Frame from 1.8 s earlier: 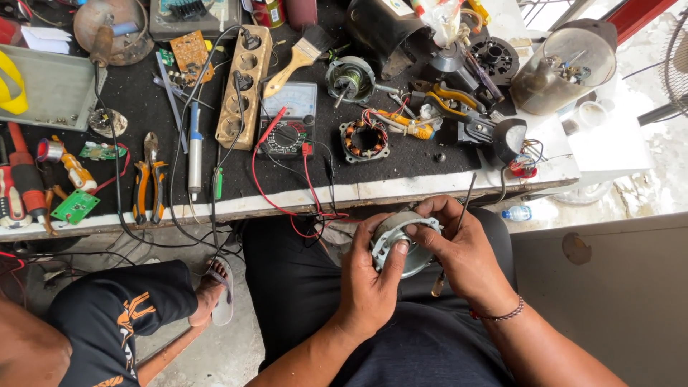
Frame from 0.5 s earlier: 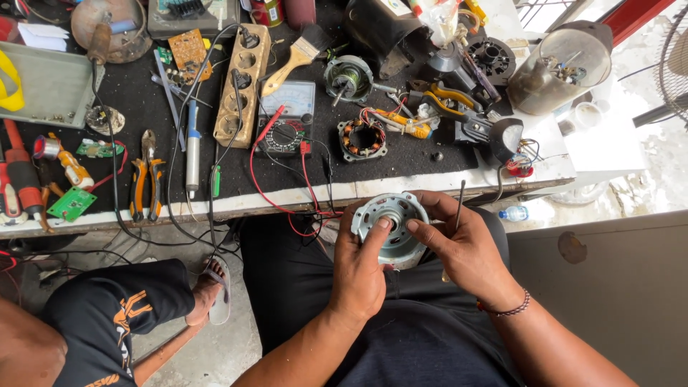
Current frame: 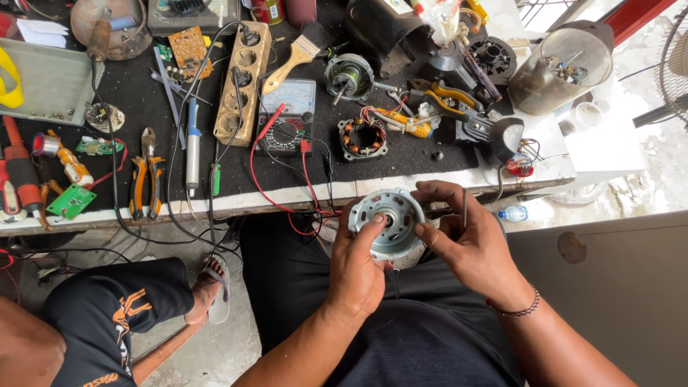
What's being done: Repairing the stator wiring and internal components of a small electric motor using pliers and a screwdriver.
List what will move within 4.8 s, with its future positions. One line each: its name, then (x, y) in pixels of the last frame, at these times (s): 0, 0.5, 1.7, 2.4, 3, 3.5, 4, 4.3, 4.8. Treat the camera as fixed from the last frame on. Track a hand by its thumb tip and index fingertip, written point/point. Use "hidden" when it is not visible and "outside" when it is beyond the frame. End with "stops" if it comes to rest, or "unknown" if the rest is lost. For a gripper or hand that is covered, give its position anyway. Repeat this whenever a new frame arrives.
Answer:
silver motor end cover: (387, 224) (388, 224) (392, 226) (393, 228) (387, 223) (371, 216) (380, 224) (393, 230) (411, 243)
thin screwdriver with translucent handle: (464, 215) (450, 222) (431, 246) (432, 242) (425, 239) (478, 222) (451, 231) (457, 230) (468, 222)
left hand: (383, 218)/(371, 199) (384, 218)/(371, 199) (387, 224)/(379, 198) (390, 227)/(377, 195) (391, 223)/(374, 189) (382, 215)/(366, 196) (383, 219)/(360, 193) (392, 228)/(368, 204) (411, 243)/(393, 220)
right hand: (419, 227)/(420, 186) (408, 230)/(421, 203) (400, 239)/(397, 212) (403, 243)/(398, 215) (396, 238)/(397, 214) (439, 232)/(435, 204) (403, 238)/(415, 216) (403, 234)/(423, 220) (419, 244)/(432, 224)

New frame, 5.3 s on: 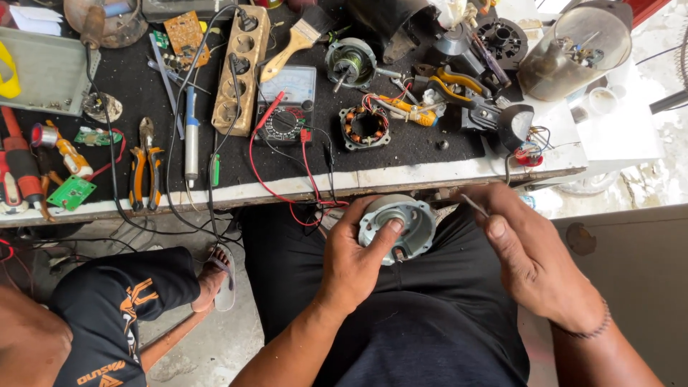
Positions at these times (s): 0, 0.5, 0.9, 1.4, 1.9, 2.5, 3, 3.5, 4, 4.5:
silver motor end cover: (397, 228) (396, 180) (413, 168) (412, 163) (413, 160) (410, 159) (409, 156) stops
thin screwdriver with translucent handle: (479, 210) (508, 221) (511, 217) (495, 203) (494, 197) (487, 197) (481, 191) (477, 187) (499, 193) (507, 186)
left hand: (396, 222)/(393, 205) (397, 177)/(394, 163) (413, 163)/(408, 144) (416, 160)/(412, 141) (415, 158)/(411, 139) (412, 155)/(408, 136) (408, 151)/(402, 132) (415, 151)/(407, 134) stops
right hand: (485, 227)/(458, 198) (457, 202)/(444, 183) (464, 188)/(455, 172) (454, 178)/(447, 166) (454, 176)/(445, 166) (450, 175)/(442, 167) (446, 169)/(438, 164) (441, 166)/(435, 160) (460, 170)/(448, 160) (459, 166)/(448, 160)

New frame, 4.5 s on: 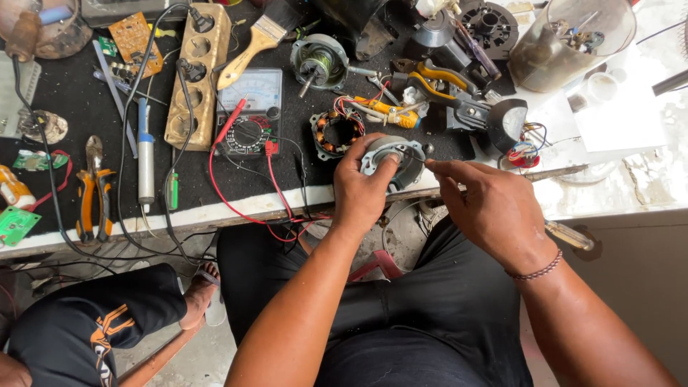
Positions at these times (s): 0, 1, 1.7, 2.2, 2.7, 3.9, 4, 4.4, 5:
silver motor end cover: (393, 162) (391, 162) (395, 166) (410, 175) (417, 171) (400, 169) stops
thin screwdriver with translucent handle: (501, 200) (480, 202) (453, 155) (442, 176) (454, 175) hidden hidden (512, 130) (349, 81)
left hand: (394, 156)/(388, 137) (390, 153)/(383, 137) (394, 158)/(386, 143) (405, 165)/(398, 150) (394, 148)/(397, 135) (397, 204)/(407, 172) (404, 202)/(406, 172) (400, 201)/(402, 178) (405, 200)/(401, 180)
right hand: (445, 177)/(433, 170) (436, 178)/(425, 171) (414, 184)/(423, 128) (405, 218)/(420, 138) (404, 208)/(431, 135) (401, 207)/(433, 144) (432, 177)/(449, 138) outside/(523, 15) (360, 79)/(338, 79)

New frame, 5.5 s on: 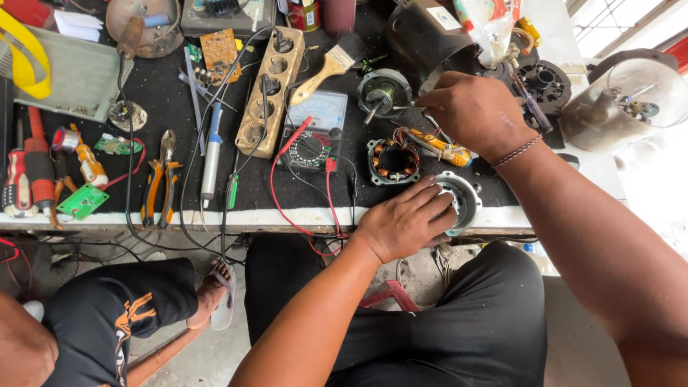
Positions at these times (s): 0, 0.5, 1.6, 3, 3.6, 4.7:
thin screwdriver with translucent handle: (414, 106) (421, 101) (455, 96) stops
yellow-handled screwdriver: (442, 147) (442, 147) (446, 149) (453, 154) (470, 168) (526, 244)
left hand: (460, 238)/(455, 208) (459, 237)/(454, 208) (455, 233)/(458, 210) (454, 232)/(457, 211) (453, 232)/(460, 206) (481, 239)/(473, 193)
right hand: (428, 110)/(417, 106) (431, 115)/(421, 101) (454, 165)/(466, 157) (460, 171)/(477, 168) (475, 189)/(503, 191) (569, 286)/(545, 296)

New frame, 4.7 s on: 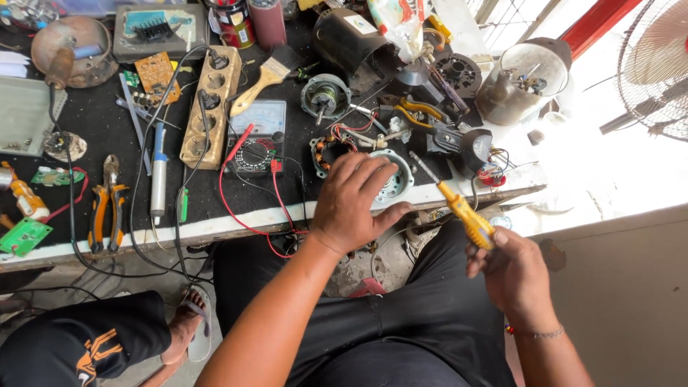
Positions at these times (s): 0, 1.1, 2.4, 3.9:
yellow-handled screwdriver: (460, 210) (434, 252) (429, 260) (483, 223)
left hand: (408, 205)/(398, 167) (330, 206)/(349, 196) (355, 234)/(362, 224) (388, 204)/(388, 174)
right hand: (496, 238)/(479, 251) (441, 259)/(428, 249) (444, 275)/(432, 252) (489, 234)/(478, 219)

